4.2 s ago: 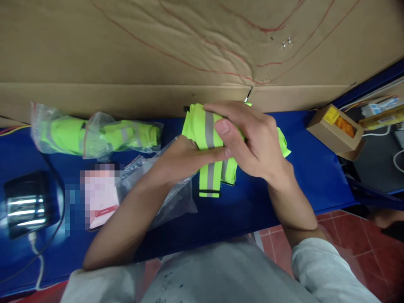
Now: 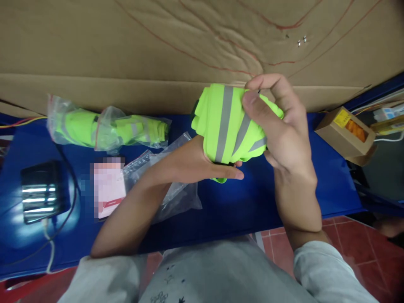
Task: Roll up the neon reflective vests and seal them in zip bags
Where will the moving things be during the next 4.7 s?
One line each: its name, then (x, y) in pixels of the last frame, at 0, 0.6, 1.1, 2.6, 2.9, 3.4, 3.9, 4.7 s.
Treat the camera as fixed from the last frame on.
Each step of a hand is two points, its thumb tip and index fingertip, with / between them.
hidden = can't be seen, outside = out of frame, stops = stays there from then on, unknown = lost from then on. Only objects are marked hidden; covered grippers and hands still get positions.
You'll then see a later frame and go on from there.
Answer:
neon reflective strap vest: (232, 123) (219, 144) (237, 127) (238, 97) (234, 145) (239, 155) (237, 176) (238, 171)
clear zip bag: (177, 151) (177, 151) (177, 151) (177, 151) (177, 151) (203, 172) (218, 177) (226, 174)
left hand: (246, 179)/(239, 165) (237, 186)/(236, 174) (241, 170)/(238, 149) (204, 111)/(214, 71) (203, 171)/(182, 135) (216, 180)/(215, 144) (223, 197)/(225, 157) (224, 190)/(229, 154)
right hand: (242, 96)/(241, 96) (203, 159)/(203, 120) (230, 115)/(242, 140) (217, 145)/(197, 116) (229, 159)/(235, 135) (243, 153)/(242, 141) (231, 171)/(229, 167) (232, 171)/(233, 160)

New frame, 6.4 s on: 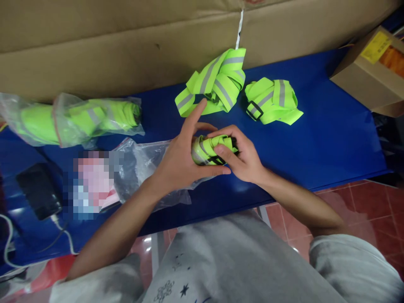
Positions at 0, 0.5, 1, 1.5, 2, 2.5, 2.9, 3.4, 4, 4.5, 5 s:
neon reflective strap vest: (215, 149) (218, 153) (205, 154) (200, 153) (192, 168) (193, 178) (195, 171) (192, 178) (190, 181) (190, 173) (183, 171)
clear zip bag: hidden (193, 159) hidden hidden (165, 180) (171, 189) (166, 183) (144, 187) (152, 179) (137, 156) (119, 152)
left hand: (228, 167)/(206, 99) (226, 171)/(235, 133) (218, 154)/(225, 107) (213, 169)/(201, 120) (212, 188)/(202, 126) (220, 177)/(220, 156) (220, 170)/(217, 148) (199, 152)/(204, 147) (189, 155)/(202, 144) (166, 135)/(187, 137) (151, 135)/(174, 133)
right hand: (213, 148)/(209, 139) (216, 131)/(213, 138) (204, 186)/(185, 144) (207, 153)/(195, 142) (201, 190)/(187, 166) (213, 182)/(192, 160) (210, 182)/(186, 162) (216, 163)/(207, 148) (219, 160)/(221, 158) (212, 147)/(225, 145) (215, 137)/(220, 140)

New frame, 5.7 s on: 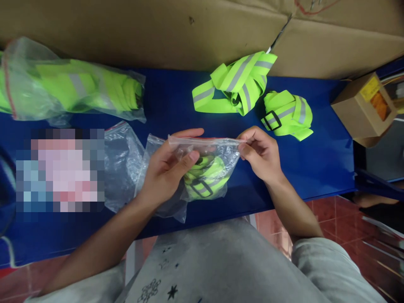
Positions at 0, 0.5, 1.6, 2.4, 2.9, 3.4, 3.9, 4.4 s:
neon reflective strap vest: (206, 176) (208, 179) (215, 183) (219, 187) (219, 188) (218, 186) (218, 189) (220, 191)
clear zip bag: (207, 167) (209, 171) (216, 178) (218, 183) (219, 183) (219, 183) (218, 186) (225, 183)
left hand: (200, 153)/(201, 132) (203, 155)/(207, 136) (209, 156)/(216, 153) (212, 158)/(217, 159) (207, 158)/(216, 157) (208, 160)/(208, 158) (209, 163)/(209, 162) (203, 174)/(206, 154)
right hand: (236, 144)/(241, 148) (233, 150)/(237, 152) (228, 160)/(229, 158) (228, 162)/(230, 164) (225, 161)/(225, 160) (224, 163)/(225, 160) (223, 166)/(222, 163) (240, 156)/(239, 154)

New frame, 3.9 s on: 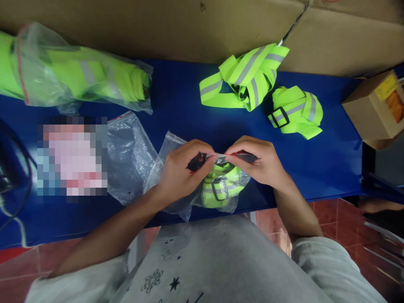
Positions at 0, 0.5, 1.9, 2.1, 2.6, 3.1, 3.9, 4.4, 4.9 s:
neon reflective strap vest: (222, 183) (224, 185) (258, 158) stops
clear zip bag: (223, 180) (229, 178) (261, 156) stops
neon reflective strap vest: (247, 77) (247, 77) (247, 77) (245, 80) (197, 106) (214, 63) (198, 109) (206, 126) (195, 138)
clear zip bag: (129, 157) (129, 157) (153, 161) (135, 205) stops
left hand: (214, 156)/(213, 156) (207, 167)/(211, 147) (182, 178)/(184, 168) (181, 169)/(186, 159) (219, 107)/(211, 30) (189, 95)/(163, 0) (195, 46)/(211, 90) (215, 141)/(222, 79) (197, 117)/(202, 78)
right hand: (228, 160)/(227, 158) (246, 151)/(244, 149) (265, 99)/(266, 67) (246, 106)/(249, 53) (208, 98)/(192, 43) (256, 107)/(253, 22) unknown

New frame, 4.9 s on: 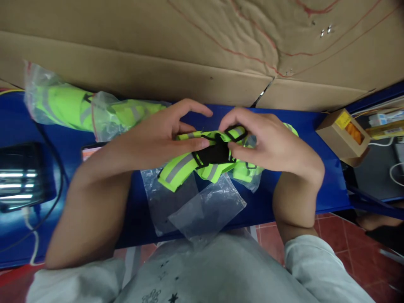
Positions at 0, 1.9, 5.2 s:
neon reflective strap vest: (208, 156) (212, 141) hidden
left hand: (210, 143)/(212, 120) (192, 114)/(186, 95) unknown
right hand: (229, 149)/(217, 138) (241, 118)/(240, 107) unknown

